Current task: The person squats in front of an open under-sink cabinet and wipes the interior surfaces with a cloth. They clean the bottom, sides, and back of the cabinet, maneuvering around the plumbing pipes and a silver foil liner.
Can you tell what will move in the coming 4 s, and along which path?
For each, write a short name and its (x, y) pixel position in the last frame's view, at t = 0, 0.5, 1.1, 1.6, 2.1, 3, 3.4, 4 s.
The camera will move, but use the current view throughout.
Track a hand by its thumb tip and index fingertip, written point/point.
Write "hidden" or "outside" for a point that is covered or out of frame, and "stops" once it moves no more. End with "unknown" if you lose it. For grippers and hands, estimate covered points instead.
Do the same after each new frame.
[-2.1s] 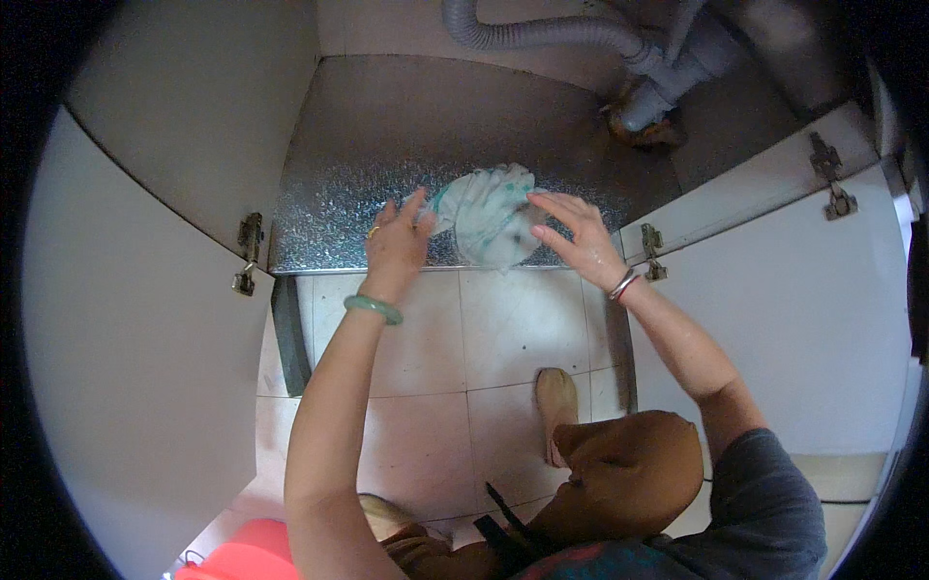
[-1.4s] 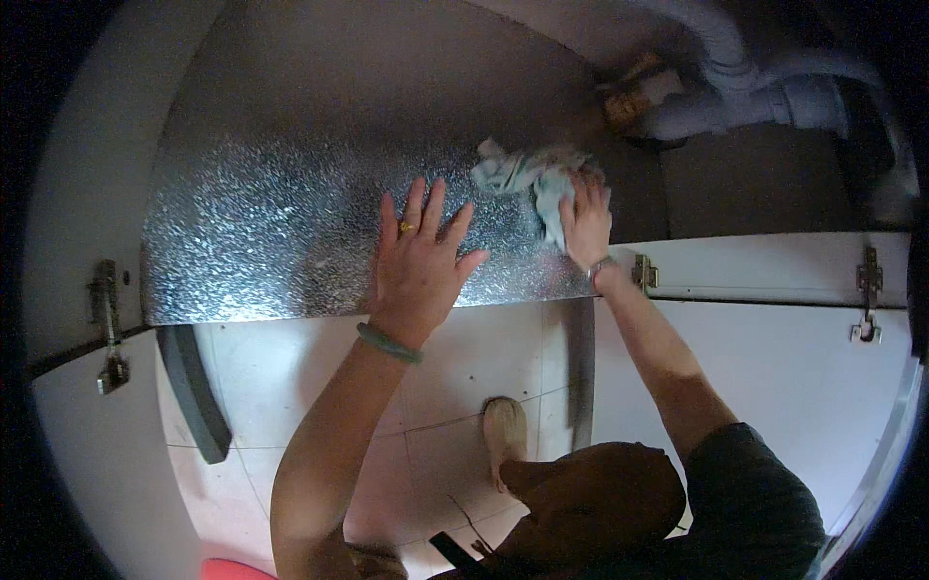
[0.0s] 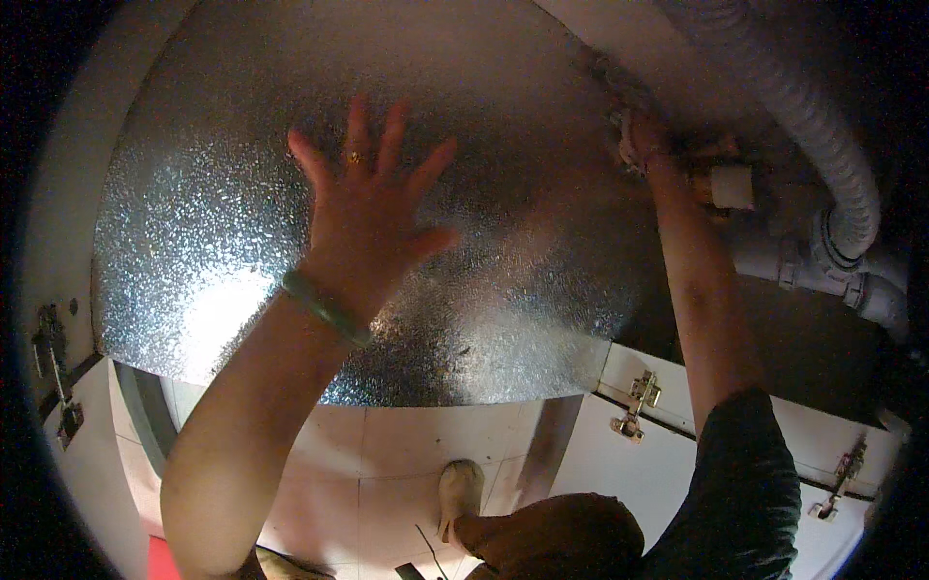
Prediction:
white cloth with teal trim: (621, 104) (633, 62) outside outside hidden (357, 12) outside outside
left hand: (447, 227)/(447, 144) (338, 172)/(312, 81) (362, 174)/(318, 75) (364, 180)/(322, 81) (404, 83)/(375, 9) (398, 102)/(363, 32) (314, 132)/(281, 46) (333, 125)/(306, 21)
right hand: (606, 97)/(606, 76) (594, 29)/(604, 26) outside unknown

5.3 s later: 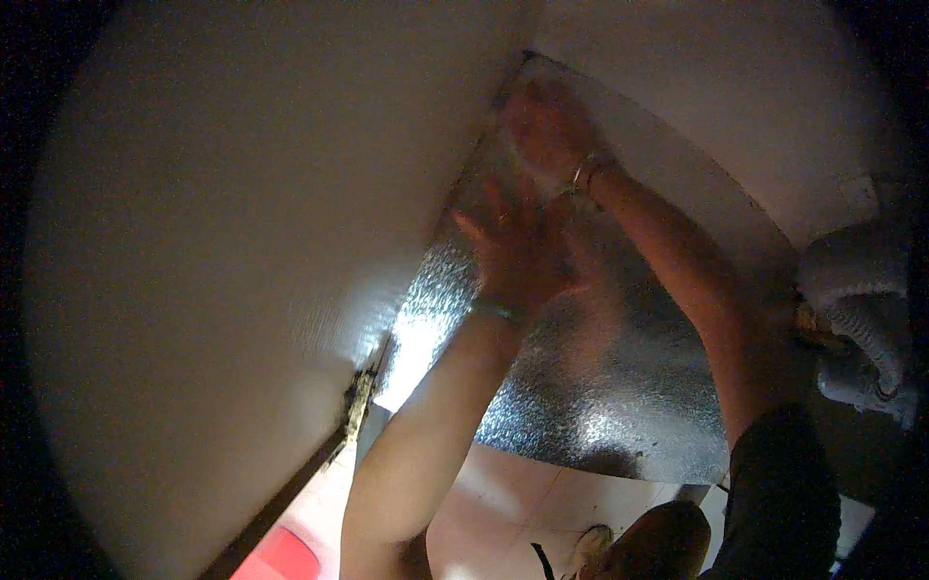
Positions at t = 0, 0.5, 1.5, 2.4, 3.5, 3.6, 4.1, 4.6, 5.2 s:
white cloth with teal trim: (549, 145) (595, 178) (608, 121) (610, 131) (589, 189) (633, 295) (733, 207) (747, 233) (692, 335)
left hand: (581, 279)/(560, 194) (556, 293)/(523, 212) (581, 281)/(548, 196) (558, 294)/(524, 210) (559, 308)/(537, 233) (560, 356)/(557, 283) (564, 360)/(545, 265) (550, 362)/(543, 265) (613, 322)/(599, 239)
right hand: (516, 116)/(510, 105) (576, 115)/(574, 100) (575, 76)/(561, 60) (597, 95)/(598, 86) (537, 202)/(519, 180) (589, 325)/(575, 293) (716, 181)/(713, 162) (741, 182)/(735, 170) (690, 261)/(685, 254)

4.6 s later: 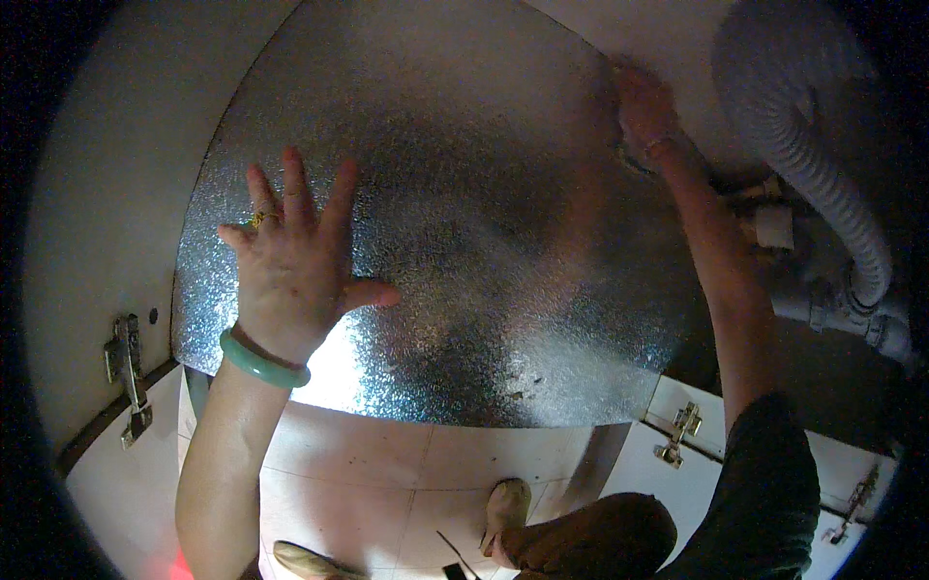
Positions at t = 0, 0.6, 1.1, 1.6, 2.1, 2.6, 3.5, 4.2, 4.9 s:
white cloth with teal trim: (636, 128) (563, 234) (581, 224) (581, 224) (581, 224) (581, 224) (581, 224) (650, 176) (666, 136)
left hand: (377, 293)/(342, 165) (453, 232)/(418, 126) (476, 220)/(443, 117) unknown
right hand: (626, 79)/(619, 69) (554, 148)/(548, 143) (673, 112)/(665, 96) (662, 118)/(656, 101) (654, 110)/(647, 95) (658, 112)/(651, 96) (646, 110)/(644, 95) (677, 139)/(683, 132) (654, 121)/(666, 104)

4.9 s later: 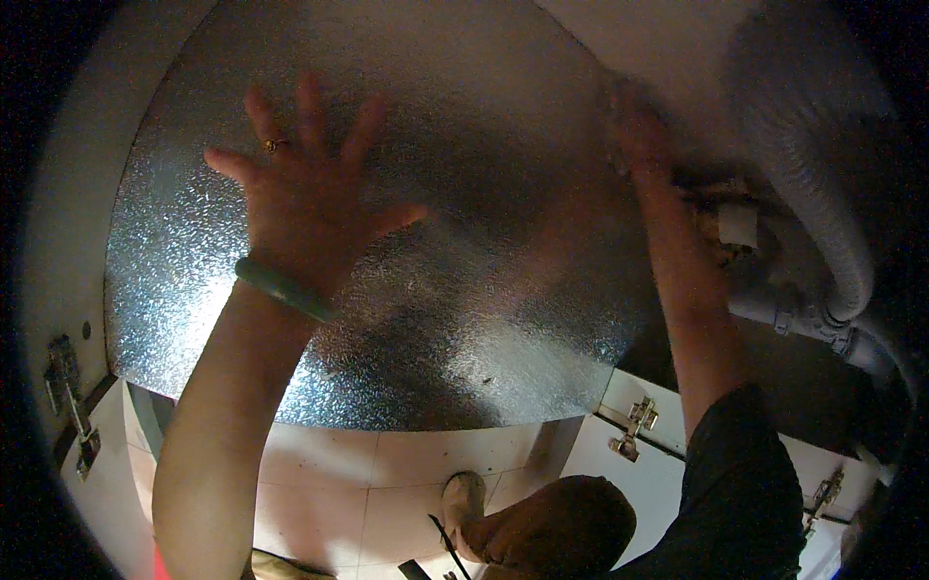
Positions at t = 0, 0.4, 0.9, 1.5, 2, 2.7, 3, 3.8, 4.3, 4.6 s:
white cloth with teal trim: (624, 123) (394, 14) (384, 471) (389, 175) (596, 195) (258, 494) (462, 405) (585, 340) (641, 192) (635, 294)
left hand: (406, 206)/(376, 100) (383, 181)/(337, 86) (358, 324)/(359, 255) (367, 372)/(363, 296) (377, 394)/(351, 310) (253, 485)/(238, 465) (248, 402)/(207, 351) (415, 334)/(383, 245) (481, 292)/(453, 196) (492, 290)/(467, 193)
right hand: (611, 107)/(626, 91) (351, 18)/outside (415, 489)/(384, 459) (357, 223)/(365, 161) (559, 181)/(568, 149) (239, 480)/(218, 458) (435, 434)/(432, 404) (532, 336)/(552, 306) (631, 181)/(639, 163) (636, 275)/(645, 264)

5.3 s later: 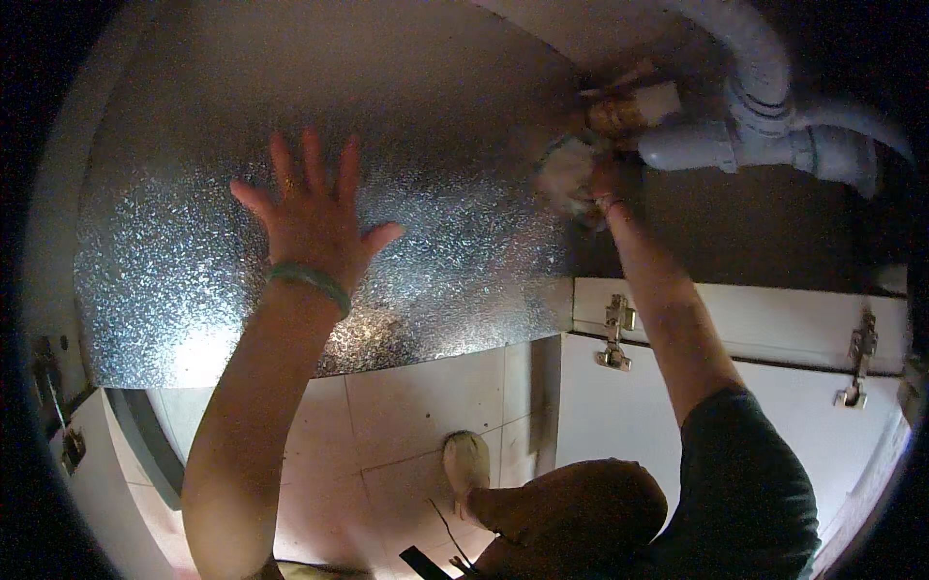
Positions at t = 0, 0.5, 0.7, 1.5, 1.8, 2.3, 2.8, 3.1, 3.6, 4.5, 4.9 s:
white cloth with teal trim: (573, 177) (529, 165) (574, 166) (596, 208) (508, 223) (518, 247) (540, 130) (465, 210) (528, 78) (570, 81) (612, 49)
left hand: (371, 232)/(321, 152) (378, 222)/(339, 139) (370, 229)/(329, 145) (378, 222)/(331, 141) (384, 223)/(336, 147) (440, 290)/(422, 234) (450, 318)/(450, 255) (440, 289)/(411, 233) (363, 215)/(322, 129) (361, 219)/(326, 129) (346, 228)/(316, 132)
right hand: (559, 154)/(559, 144) (543, 157)/(553, 143) (566, 159)/(563, 148) (581, 186)/(583, 183) (502, 230)/(514, 209) (540, 234)/(545, 216) (538, 139)/(557, 124) (461, 264)/(474, 208) (522, 76)/(527, 57) (576, 94)/(575, 70) (602, 51)/(610, 33)

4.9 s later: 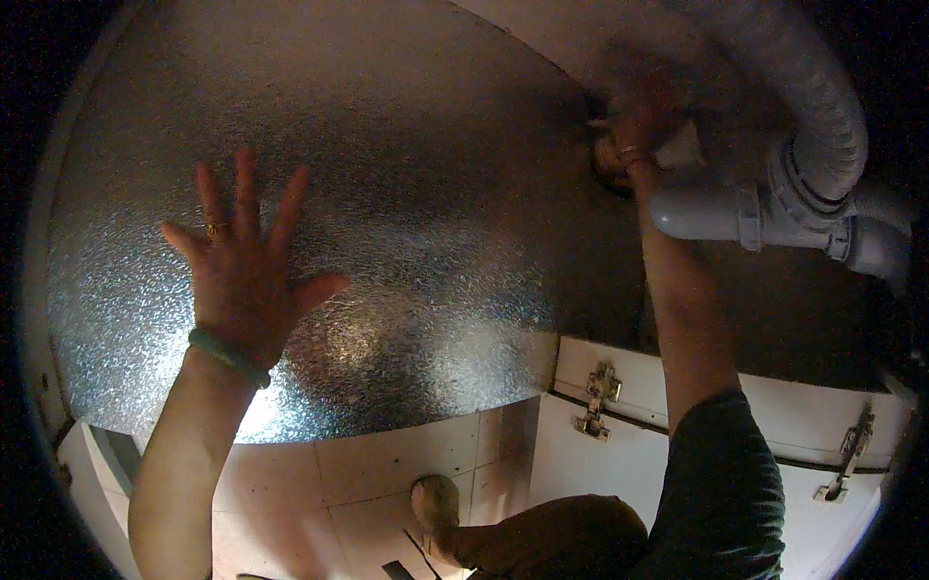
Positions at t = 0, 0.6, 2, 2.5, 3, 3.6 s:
white cloth with teal trim: (642, 90) (571, 84) (613, 52) (625, 52) (538, 87) (401, 74)
left hand: (323, 281)/(295, 174) (326, 278)/(295, 173) (345, 262)/(311, 169) (342, 265)/(309, 169) (340, 262)/(307, 167) (337, 260)/(306, 159)
right hand: (630, 91)/(641, 71) (579, 94)/(594, 73) (587, 16)/outside (563, 20)/outside (531, 62)/(542, 43) (396, 58)/(406, 34)

